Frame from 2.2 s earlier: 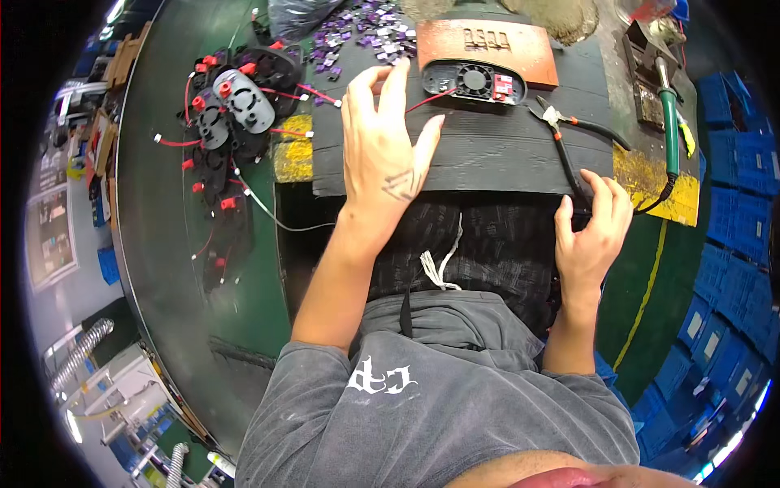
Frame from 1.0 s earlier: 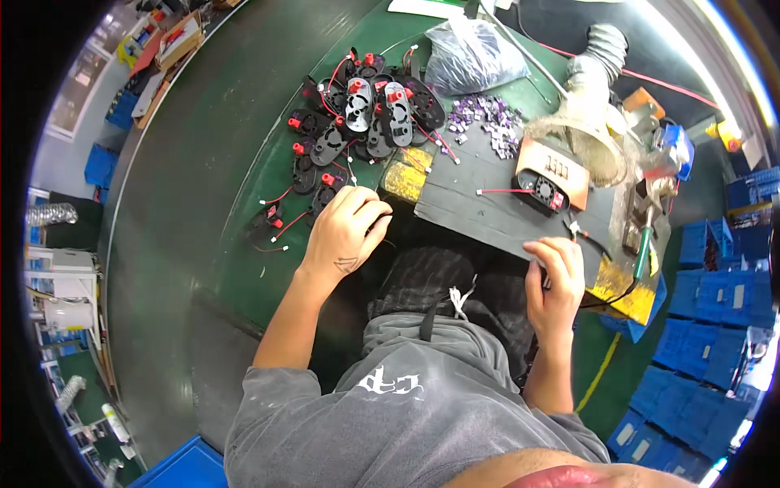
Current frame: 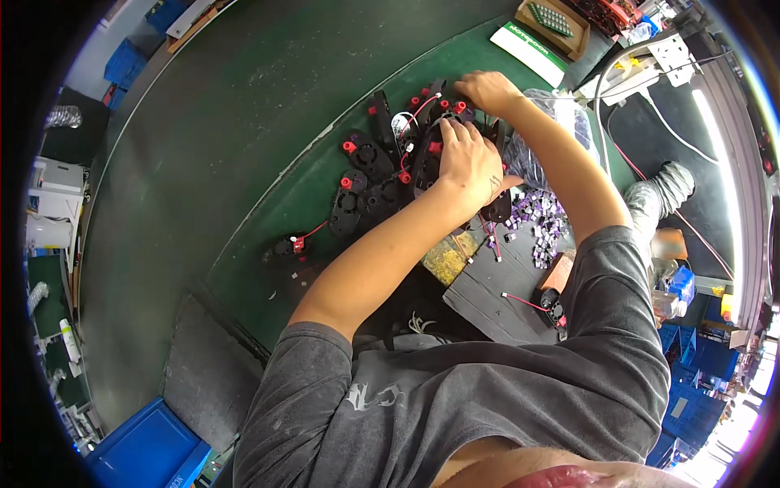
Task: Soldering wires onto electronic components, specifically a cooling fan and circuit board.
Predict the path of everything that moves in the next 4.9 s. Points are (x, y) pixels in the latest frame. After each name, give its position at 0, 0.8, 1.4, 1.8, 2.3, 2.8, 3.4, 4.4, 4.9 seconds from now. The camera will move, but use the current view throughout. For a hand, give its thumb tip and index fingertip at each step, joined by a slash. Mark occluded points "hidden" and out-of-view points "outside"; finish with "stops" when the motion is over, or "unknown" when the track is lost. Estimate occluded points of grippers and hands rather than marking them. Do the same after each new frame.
solder wire: (420, 109) (464, 60) outside outside (617, 215) (583, 175) (490, 226) (493, 253) (505, 236)
green-handled soldering iron: (613, 366) (613, 366) (613, 366) (613, 366) (613, 366) (613, 366) (613, 366) (614, 363) (611, 388)
left hand: (516, 180)/(475, 140) (488, 167)/(476, 146) (506, 133)/(475, 115) (423, 95)/(401, 76) (481, 394)/(477, 381) (536, 378)/(545, 380) (562, 362)/(563, 348) (567, 350)/(557, 351) (570, 309)/(560, 325)
right hand: (471, 95)/(466, 90) (557, 15)/(560, 18) outside unknown

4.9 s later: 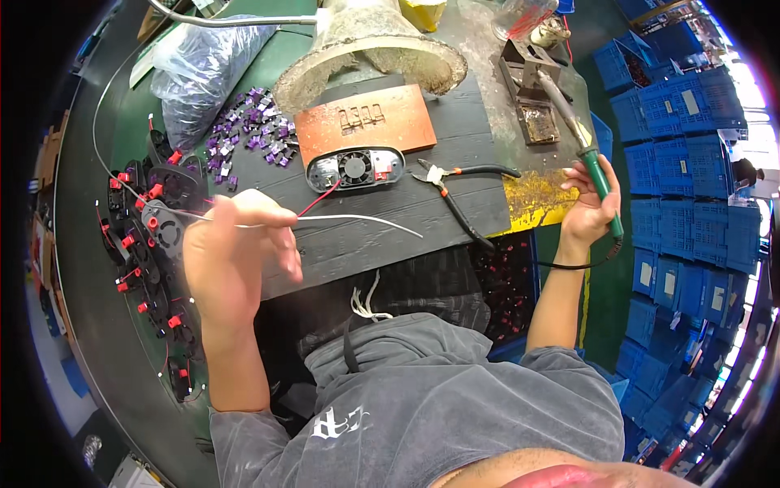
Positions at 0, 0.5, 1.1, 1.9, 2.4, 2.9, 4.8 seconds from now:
solder wire: (189, 215) (191, 220) (206, 238) (211, 235) (212, 236) (214, 237) (220, 241)
green-handled soldering iron: (587, 154) (566, 219) (484, 244) (475, 245) (476, 245) (474, 246) (471, 250)
left hand: (230, 204)/(294, 213) (276, 197)/(290, 187) (311, 200)/(316, 180) (314, 196)/(320, 178) unknown
right hand: (617, 195)/(597, 156) (602, 268)/(592, 228) (534, 292)/(528, 248) (523, 292)/(518, 249) (523, 295)/(520, 250) (521, 293)/(518, 249) (517, 300)/(517, 258)

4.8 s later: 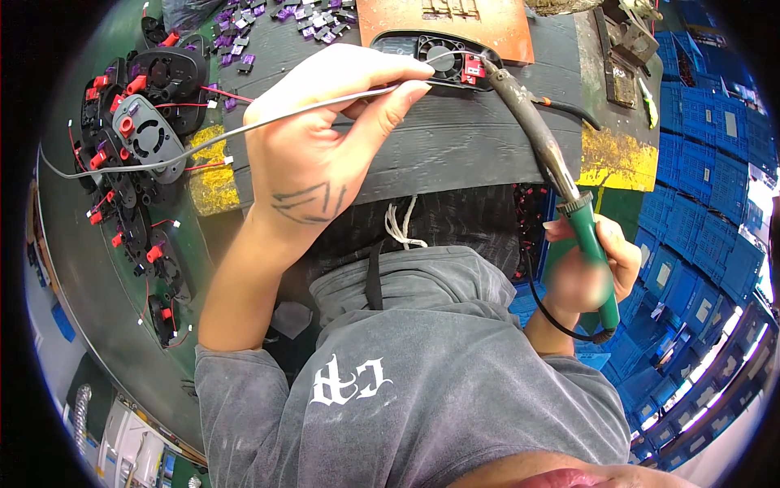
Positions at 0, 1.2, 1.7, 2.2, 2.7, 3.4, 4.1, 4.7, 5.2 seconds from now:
solder wire: (222, 137) hidden (210, 126) (216, 129) (229, 134) (240, 136) (231, 136) stops
green-handled soldering iron: (575, 203) (572, 200) (585, 202) (597, 211) (583, 206) (580, 207) (584, 209) stops
right hand: (602, 270)/(607, 223) (601, 270)/(607, 223) (608, 273)/(616, 224) (630, 281)/(630, 226) (615, 277)/(617, 223) (609, 276)/(614, 224) (611, 279)/(615, 229) (615, 285)/(621, 230) (618, 285)/(619, 230)

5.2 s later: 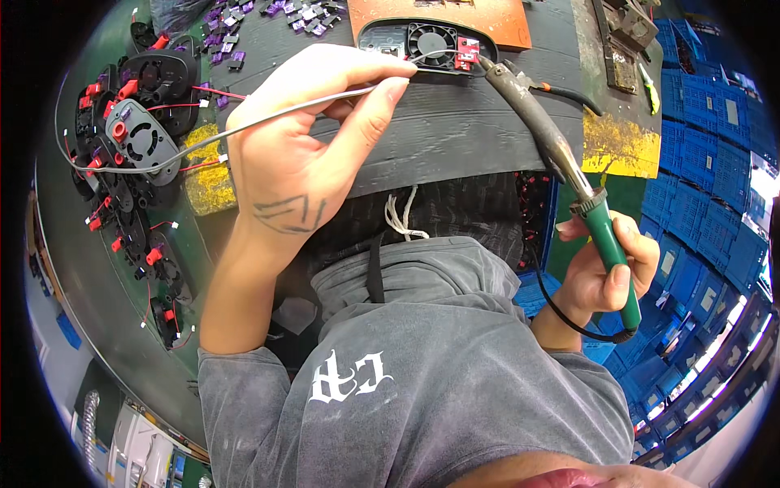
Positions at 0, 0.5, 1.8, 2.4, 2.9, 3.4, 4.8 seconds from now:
solder wire: (219, 137) (222, 136) (231, 134) (229, 133) (233, 136) (235, 136) (240, 134)
left hand: (384, 86)/(404, 65) (390, 87)/(407, 65) (400, 93)/(411, 71) (398, 90)/(408, 68) (404, 94)/(414, 73) (396, 93)/(414, 68) (410, 95)/(421, 73)

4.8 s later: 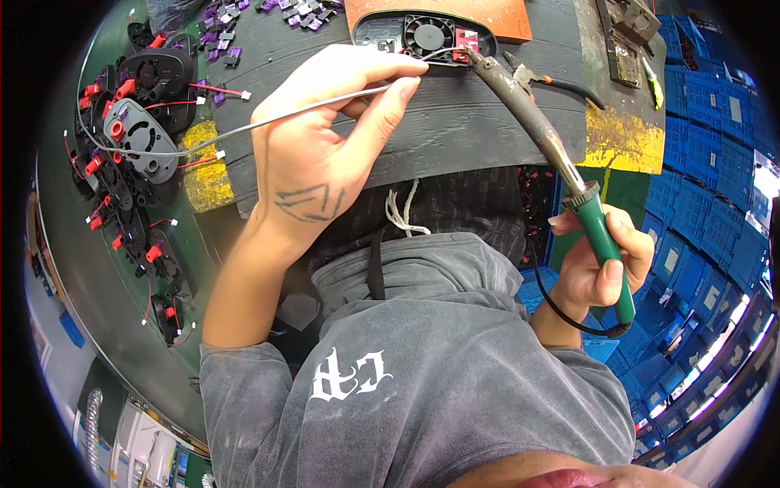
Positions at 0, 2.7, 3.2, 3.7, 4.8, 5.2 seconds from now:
solder wire: (234, 131) (227, 141) (225, 142) (226, 141) (180, 155) (223, 64)
green-handled soldering iron: (580, 194) (586, 198) (582, 194) (580, 193) (632, 189) (646, 125)
left hand: (406, 88)/(416, 66) (385, 86)/(405, 62) (380, 85)/(400, 61) (381, 85)/(401, 61) (359, 71)/(374, 46) (195, 81)/(223, 43)
right hand: (617, 267)/(617, 211) (620, 269)/(620, 213) (620, 267)/(620, 211) (618, 264)/(617, 209) (666, 256)/(655, 202) (670, 170)/(658, 136)

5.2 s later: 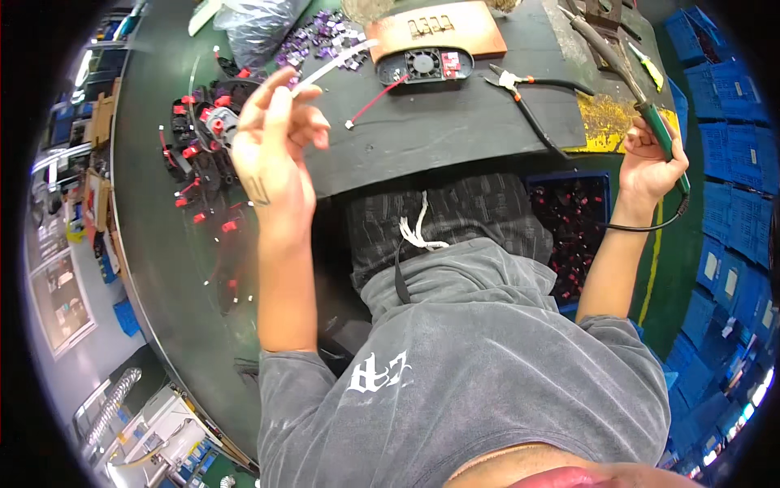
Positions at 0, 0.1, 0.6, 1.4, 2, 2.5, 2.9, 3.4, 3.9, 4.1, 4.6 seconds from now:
solder wire: (296, 89) (308, 114) (235, 145) (275, 175) stops
green-handled soldering iron: (643, 105) (643, 97) (633, 96) (638, 99) (642, 86) (644, 89) (644, 89) (644, 89) (640, 87) (638, 84) (637, 91)
black fan housing with red circuit board: (424, 66) (424, 66) (424, 66) (342, 66) (182, 291) (207, 265) (207, 263) (198, 258) (198, 258) (198, 258) hidden
black fan housing with red circuit board: (229, 287) (229, 287) (229, 287) (229, 287) (229, 287) (229, 287) (229, 287) (225, 291) (216, 293) (200, 295) (286, 146)
left hand: (282, 90)/(296, 74) (285, 111)/(302, 98) (368, 115)/(362, 100) (343, 103)/(323, 54) (197, 295)/(177, 294) (220, 270)/(201, 261) (209, 272)/(189, 271) (235, 300)/(213, 277) (230, 293)/(204, 287) (217, 287)/(186, 287) (313, 156)/(274, 104)
right hand: (677, 142)/(657, 112) (675, 132)/(654, 103) (669, 133)/(648, 101) (673, 137)/(655, 108) (668, 114)/(652, 93) (673, 119)/(652, 96) (676, 121)/(655, 98) (678, 122)/(658, 97) (675, 115)/(654, 94) (675, 116)/(654, 95) (672, 125)/(655, 100)

